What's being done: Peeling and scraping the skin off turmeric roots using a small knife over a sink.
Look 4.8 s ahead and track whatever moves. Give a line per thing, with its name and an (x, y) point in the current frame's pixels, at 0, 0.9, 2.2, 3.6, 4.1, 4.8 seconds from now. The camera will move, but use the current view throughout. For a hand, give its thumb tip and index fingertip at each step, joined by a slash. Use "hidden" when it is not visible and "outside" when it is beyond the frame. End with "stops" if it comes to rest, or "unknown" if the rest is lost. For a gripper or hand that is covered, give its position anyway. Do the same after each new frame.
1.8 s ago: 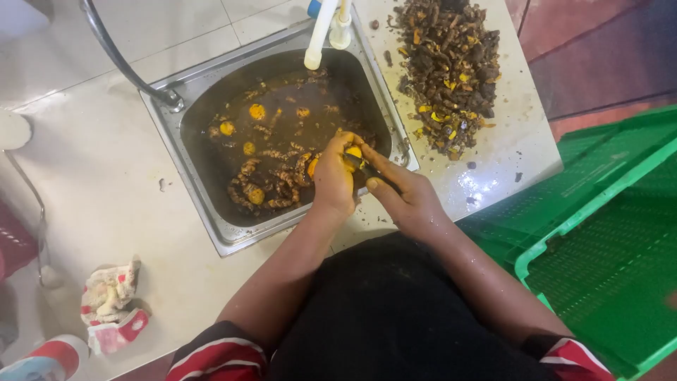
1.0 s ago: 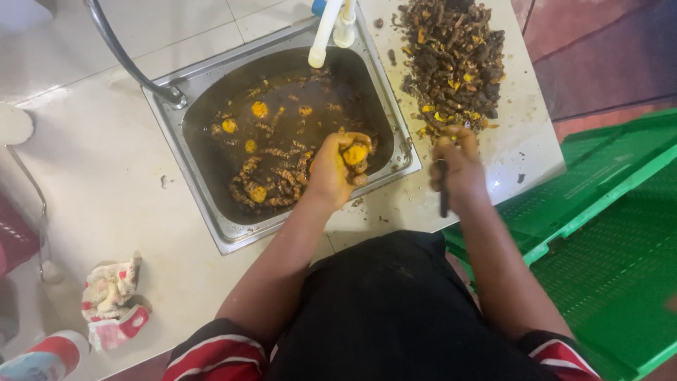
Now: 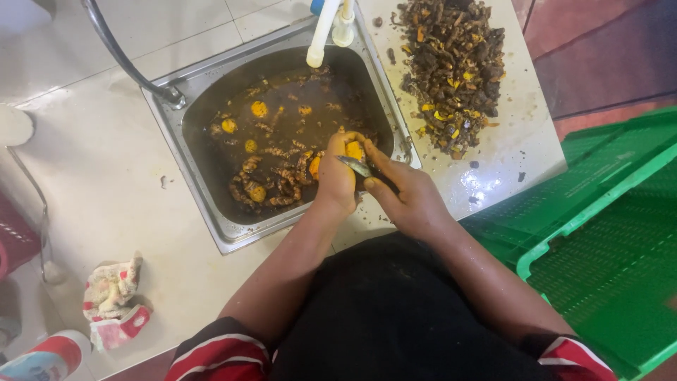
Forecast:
small black-handled knife: (370, 174) (374, 176) (455, 168) (368, 175) stops
right hand: (367, 182)/(365, 146) (373, 184)/(367, 151) (455, 137)/(459, 131) (364, 182)/(364, 141) (365, 180)/(362, 146) (369, 179)/(364, 152)

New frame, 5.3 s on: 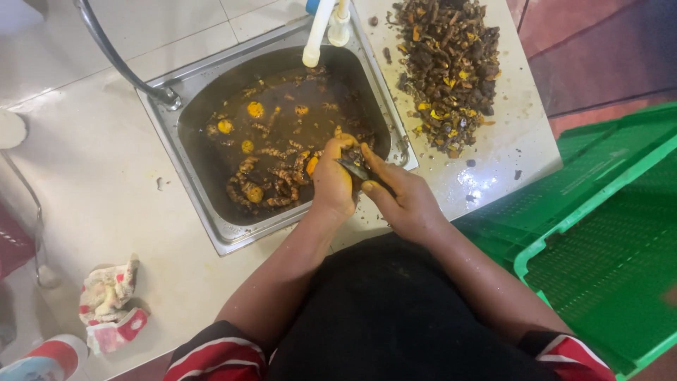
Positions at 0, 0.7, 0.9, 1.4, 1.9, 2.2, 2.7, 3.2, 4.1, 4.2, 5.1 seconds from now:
small black-handled knife: (368, 176) (463, 169) (451, 170) (370, 167) (371, 161) (367, 167) (376, 164) (439, 168) (377, 150) (381, 151) (377, 157)
left hand: (345, 139)/(354, 145) (334, 131)/(359, 129) (335, 122)/(351, 135) (344, 122)/(352, 140) (352, 139)/(364, 150) (351, 133)/(363, 143) (358, 138)/(367, 156) (346, 122)/(351, 131) (348, 114)/(354, 135) (347, 115)/(354, 135) (345, 120)/(350, 139)
right hand: (368, 186)/(364, 153) (460, 140)/(466, 120) (445, 144)/(448, 123) (370, 173)/(369, 134) (368, 166)/(364, 142) (364, 176)/(360, 143) (377, 169)/(370, 154) (423, 146)/(434, 125) (340, 170)/(366, 148) (340, 166)/(365, 152) (340, 168)/(363, 157)

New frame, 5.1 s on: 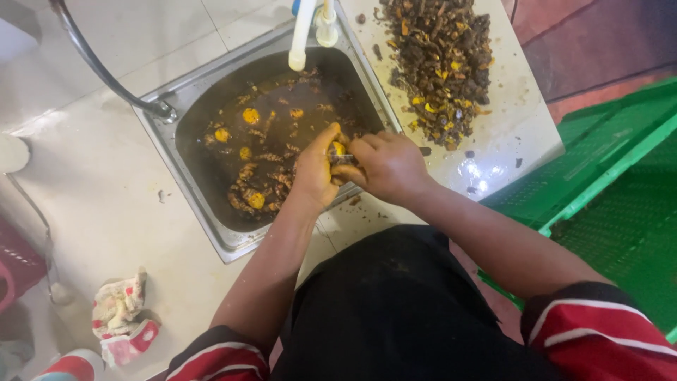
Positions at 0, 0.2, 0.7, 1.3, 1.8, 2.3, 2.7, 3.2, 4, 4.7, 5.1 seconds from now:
small black-handled knife: (372, 156) (369, 161) (374, 159) (482, 143) (384, 144) (380, 149) (380, 152) (385, 152) (451, 140) (363, 158) (368, 160)
round turmeric root: (341, 153) (340, 155) (349, 159) (341, 139) (352, 145) (345, 144) (344, 143) (345, 140) (325, 142) (342, 141) (347, 150)
left hand: (338, 121)/(345, 140) (337, 131)/(347, 144) (347, 136)/(352, 145) (333, 111)/(350, 127) (352, 112)/(360, 127) (345, 118)/(351, 130) (336, 111)/(348, 129) (328, 108)/(343, 127) (307, 116)/(325, 130) (334, 111)/(345, 126) (340, 122)/(351, 129)
right hand: (335, 170)/(358, 157) (339, 174)/(361, 162) (354, 169)/(367, 152) (450, 118)/(453, 123) (351, 165)/(377, 142) (346, 163)/(368, 149) (347, 161)/(367, 156) (345, 156)/(367, 152) (420, 136)/(422, 117) (359, 162)/(353, 131) (366, 159)/(357, 134)

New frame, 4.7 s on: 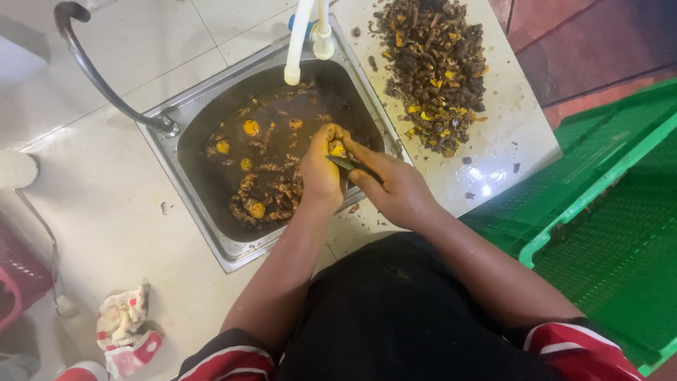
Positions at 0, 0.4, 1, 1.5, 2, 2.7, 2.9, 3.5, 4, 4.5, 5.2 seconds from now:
small black-handled knife: (358, 167) (363, 169) (363, 159) (440, 152) (381, 149) (376, 164) (376, 151) (377, 163) (381, 162) (378, 165) (376, 158)
round turmeric root: (337, 151) (343, 160) (352, 162) (336, 156) (349, 155) (342, 155) (343, 158) (342, 158) (346, 163) (342, 159) (339, 154)
left hand: (329, 122)/(340, 136) (335, 132)/(346, 139) (356, 152)/(349, 146) (323, 122)/(335, 140) (345, 126)/(351, 139) (334, 129)/(343, 140) (334, 131)/(343, 141) (337, 130)/(347, 142) (345, 147)/(348, 155) (331, 144)/(341, 149) (328, 137)/(339, 141)
right hand: (353, 171)/(346, 141) (360, 168)/(351, 144) (362, 161)/(360, 147) (418, 131)/(429, 109) (344, 176)/(371, 149) (340, 173)/(360, 168) (340, 171)/(363, 152) (340, 175)/(363, 167) (347, 175)/(369, 169) (346, 172)/(366, 170) (341, 164)/(364, 159)

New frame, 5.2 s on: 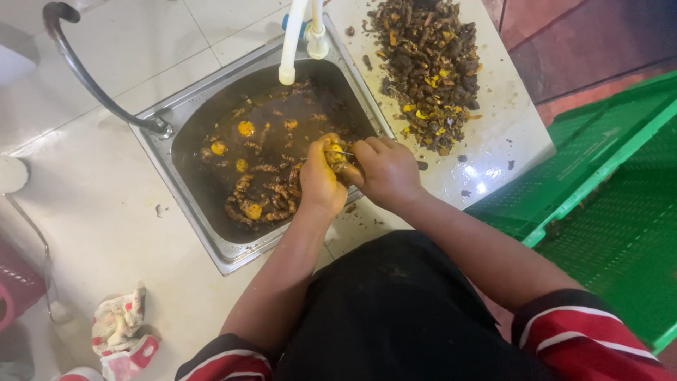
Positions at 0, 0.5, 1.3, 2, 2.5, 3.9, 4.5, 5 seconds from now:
small black-handled knife: (372, 158) (450, 133) (380, 156) (380, 149) (384, 151) (384, 163) (386, 158) (455, 128)
round turmeric root: (335, 155) (310, 134) (338, 146) (344, 152) (342, 152) (347, 151) (347, 147) (331, 154)
left hand: (324, 137)/(335, 141) (300, 115)/(313, 127) (331, 119)/(342, 132) (340, 123)/(350, 137) (336, 121)/(347, 136) (339, 121)/(353, 138) (340, 129)/(355, 134) (316, 132)/(338, 138)
right hand: (338, 164)/(361, 159) (427, 110)/(428, 113) (342, 166)/(366, 157) (346, 170)/(367, 145) (342, 169)/(370, 151) (349, 171)/(368, 167) (357, 160)/(369, 157) (449, 143)/(451, 102)

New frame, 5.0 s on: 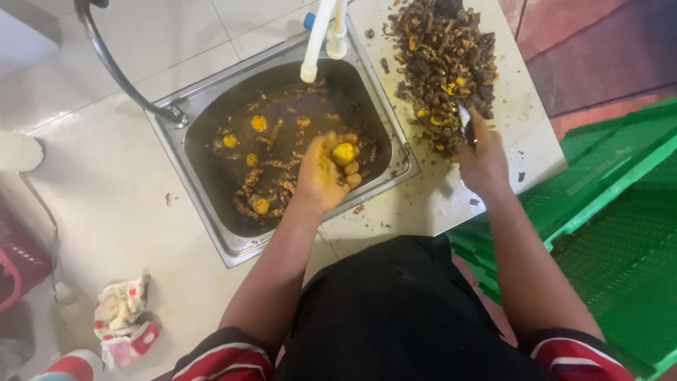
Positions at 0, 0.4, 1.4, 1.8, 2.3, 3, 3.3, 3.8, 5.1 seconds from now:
small black-handled knife: (470, 135) (408, 173) (390, 191) (410, 191) (338, 210) (406, 210) (390, 204) (348, 216) (355, 207)
round turmeric root: (344, 153) (344, 160) (352, 187) (330, 184) (326, 192) (329, 192) (333, 191) (331, 188) (342, 190)
left hand: (330, 131)/(352, 138) (339, 139)/(353, 149) (341, 160)/(360, 173) (324, 162)/(339, 171) (319, 164)/(335, 177) (314, 167)/(344, 175) (328, 169)/(345, 179) (324, 171)/(340, 175) (338, 169)/(353, 173)
right hand: (463, 150)/(467, 110) (389, 174)/(392, 142) (379, 188)/(385, 171) (401, 193)/(408, 163) (338, 217)/(334, 192) (395, 172)/(397, 165) (373, 206)/(371, 173) (343, 223)/(339, 198) (354, 216)/(352, 194)

